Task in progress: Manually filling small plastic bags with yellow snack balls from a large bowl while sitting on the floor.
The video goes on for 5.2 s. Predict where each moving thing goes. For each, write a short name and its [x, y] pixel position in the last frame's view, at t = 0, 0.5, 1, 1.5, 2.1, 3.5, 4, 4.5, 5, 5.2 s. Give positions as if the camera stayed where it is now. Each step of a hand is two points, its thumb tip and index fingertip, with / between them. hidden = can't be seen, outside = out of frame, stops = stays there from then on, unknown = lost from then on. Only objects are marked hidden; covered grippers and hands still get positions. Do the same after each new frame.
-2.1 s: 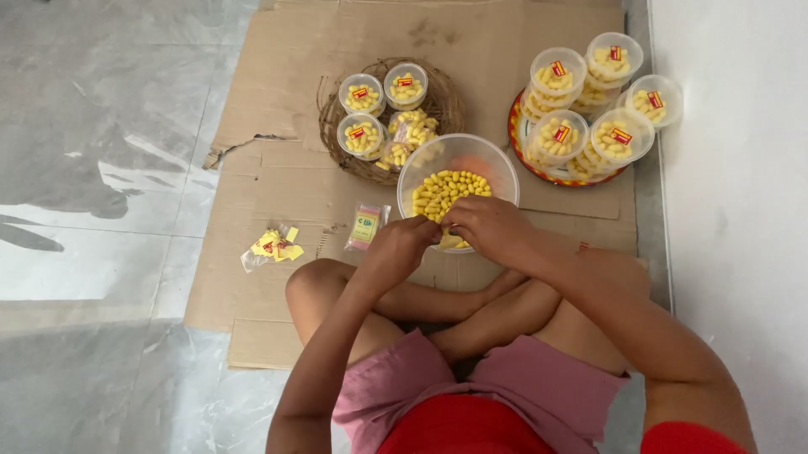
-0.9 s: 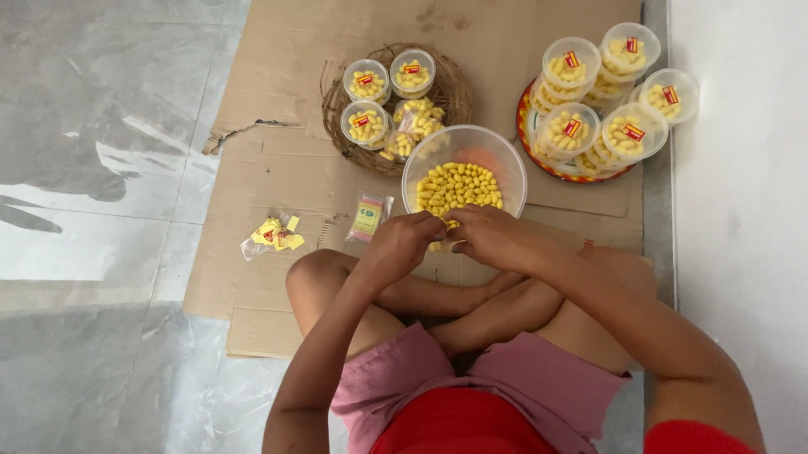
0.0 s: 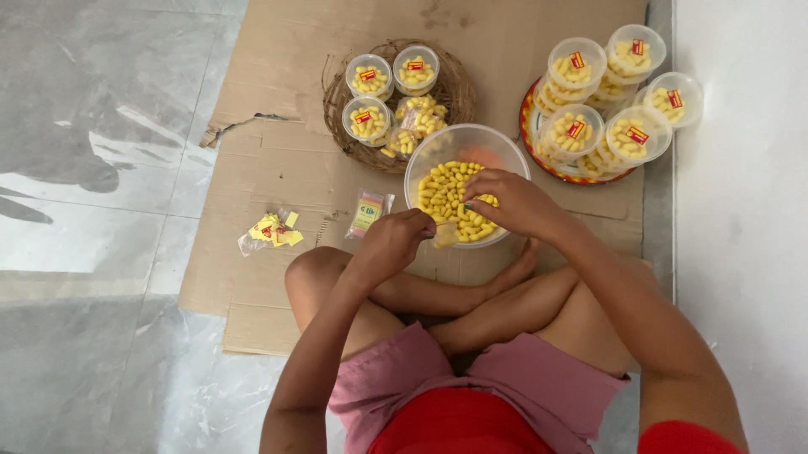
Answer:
small clear plastic bag of yellow snacks: [443, 235] [434, 232] [422, 231] [421, 231] [429, 231] [443, 236] [444, 239] [446, 238] stops
left hand: [424, 232]/[429, 235] [412, 232]/[416, 233] [404, 231]/[407, 235] [403, 230]/[405, 234] [409, 231]/[410, 236] [420, 233]/[427, 234] [424, 234]/[429, 237] [424, 233]/[429, 235] [432, 235]/[432, 237] [431, 235]/[432, 236]
right hand: [471, 206]/[469, 205] [473, 194]/[471, 194] [469, 212]/[470, 213] [472, 218]/[463, 218] [468, 220]/[462, 218] [448, 223]/[441, 224] [452, 227]/[453, 230] [467, 241]/[452, 230] [455, 228]/[457, 232] [456, 230]/[461, 236]

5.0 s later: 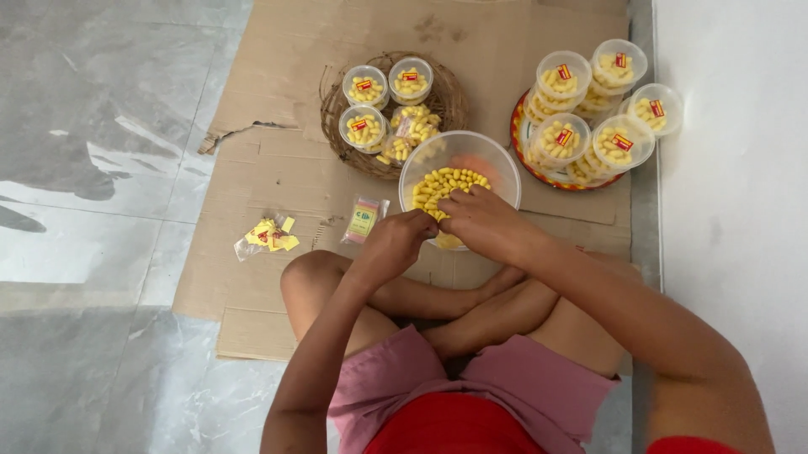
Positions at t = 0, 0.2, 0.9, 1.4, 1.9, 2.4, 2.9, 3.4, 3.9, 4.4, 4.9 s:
small clear plastic bag of yellow snacks: [446, 240] [447, 241] [435, 241] [438, 233] [437, 237] [439, 241] [426, 236] [423, 238] [430, 235] stops
left hand: [430, 233]/[430, 234] [429, 233]/[430, 234] [421, 229]/[426, 231] [421, 226]/[424, 228] [418, 227]/[422, 227] [419, 226]/[424, 225] [406, 225]/[411, 226] [401, 228]/[408, 229] [406, 226]/[413, 228] stops
right hand: [452, 227]/[454, 232] [453, 229]/[458, 235] [449, 243]/[451, 238] [450, 229]/[447, 230] [441, 234]/[443, 231] [448, 233]/[454, 229] [453, 192]/[447, 189] [460, 213]/[456, 213] [465, 218]/[455, 223] [463, 224]/[456, 226] [456, 204]/[450, 202]

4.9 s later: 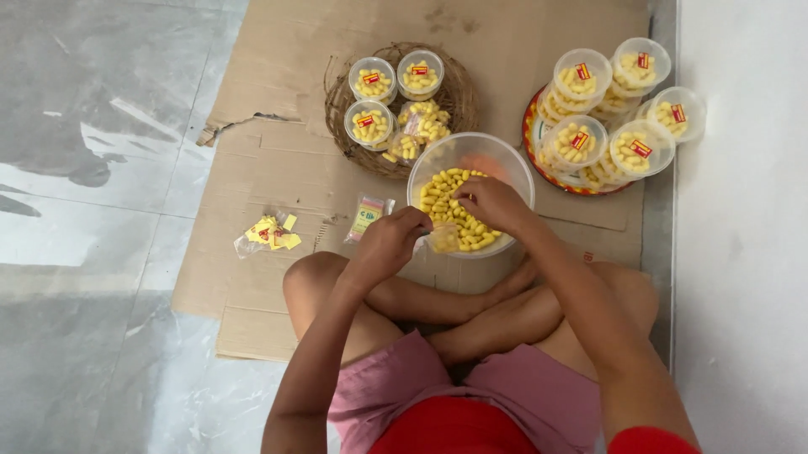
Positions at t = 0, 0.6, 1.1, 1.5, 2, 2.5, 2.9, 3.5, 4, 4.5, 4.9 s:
left hand: [421, 229]/[428, 229] [426, 231]/[432, 229] [429, 236]/[435, 236] [429, 234]/[434, 234] [427, 232]/[431, 232] [428, 232]/[434, 232] [425, 229]/[432, 228] [429, 229]/[438, 229] [428, 226]/[437, 223] [438, 241]/[433, 203] [443, 240]/[439, 226]
right hand: [464, 202]/[458, 200] [464, 219]/[451, 216] [463, 229]/[451, 228] [460, 230]/[456, 229] [455, 244]/[450, 237] [444, 236]/[456, 237] [445, 236]/[453, 231] [442, 248]/[450, 241] [442, 243]/[445, 240] [455, 231]/[451, 225] [459, 227]/[458, 192]

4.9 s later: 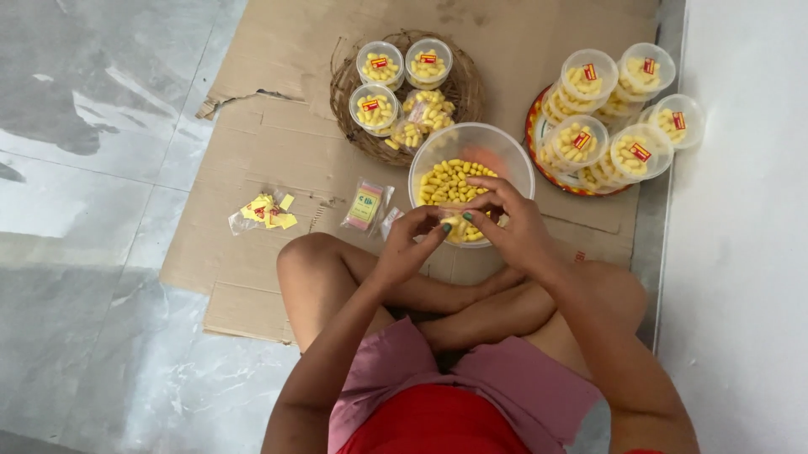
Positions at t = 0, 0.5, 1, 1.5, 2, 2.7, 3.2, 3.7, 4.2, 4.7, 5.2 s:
small clear plastic bag of yellow snacks: [454, 223] [452, 220] [452, 222] [450, 223] [452, 223] [459, 230] [457, 229] [416, 179] [411, 136] [412, 105] [406, 130]
left hand: [448, 229]/[445, 215] [446, 215]/[446, 210] [445, 214]/[446, 215] [444, 217]/[446, 215] [439, 216]/[438, 215] [454, 229]/[454, 224] [454, 232]/[450, 231] [404, 183]/[401, 182] [400, 144]/[399, 142] [417, 118]/[408, 108] [395, 148]/[389, 137]
right hand: [468, 217]/[470, 182] [462, 220]/[457, 207] [461, 221]/[458, 219] [457, 223]/[458, 219] [467, 228]/[469, 223] [469, 234]/[476, 231] [468, 237]/[474, 232] [474, 209]/[474, 203] stops

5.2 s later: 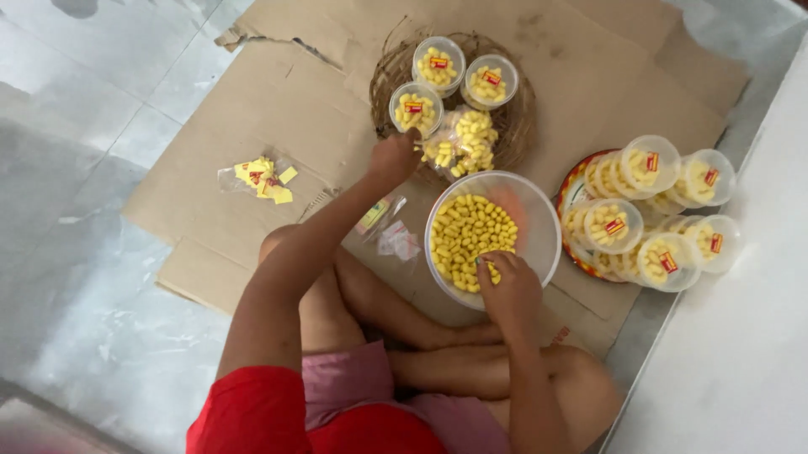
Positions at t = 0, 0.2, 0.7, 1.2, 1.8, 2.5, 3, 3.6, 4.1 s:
small empty clear zip bag: [398, 240] [398, 240] [415, 237] [403, 207] [410, 269] [405, 270] [393, 267] [397, 273] [397, 278]
left hand: [418, 153]/[415, 139] [385, 202]/[380, 193] [414, 248]/[399, 224] [401, 233]/[406, 226] [412, 263]/[414, 256] [419, 265]/[420, 252] [408, 261]/[413, 249] [410, 267]/[417, 260] [409, 270]/[416, 266]
right hand: [480, 263]/[482, 259] [484, 258]/[485, 256] [485, 257]/[488, 256] [494, 260]/[496, 259] [450, 259]/[454, 234] [427, 258]/[430, 255] [413, 272]/[405, 259] [419, 274]/[416, 265] [420, 280]/[417, 271]

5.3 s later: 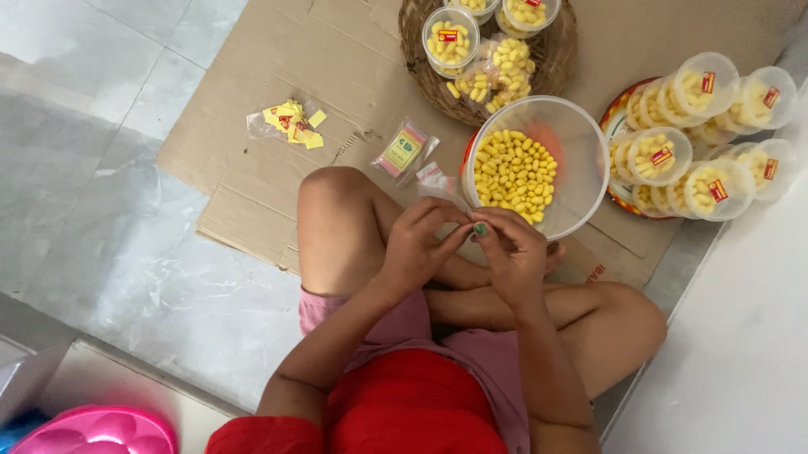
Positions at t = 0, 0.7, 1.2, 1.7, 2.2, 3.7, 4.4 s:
left hand: [470, 225]/[466, 220] [489, 249]/[486, 222] [482, 261]/[483, 229] [477, 268]/[480, 235] [467, 244]/[477, 234] [462, 240]/[466, 239] [465, 243]/[471, 243]
right hand: [479, 223]/[471, 217] [488, 234]/[482, 227] [476, 246]/[478, 239] [474, 245]/[474, 245] [474, 246]/[472, 244] [474, 246]/[477, 236] [475, 247]/[477, 243]

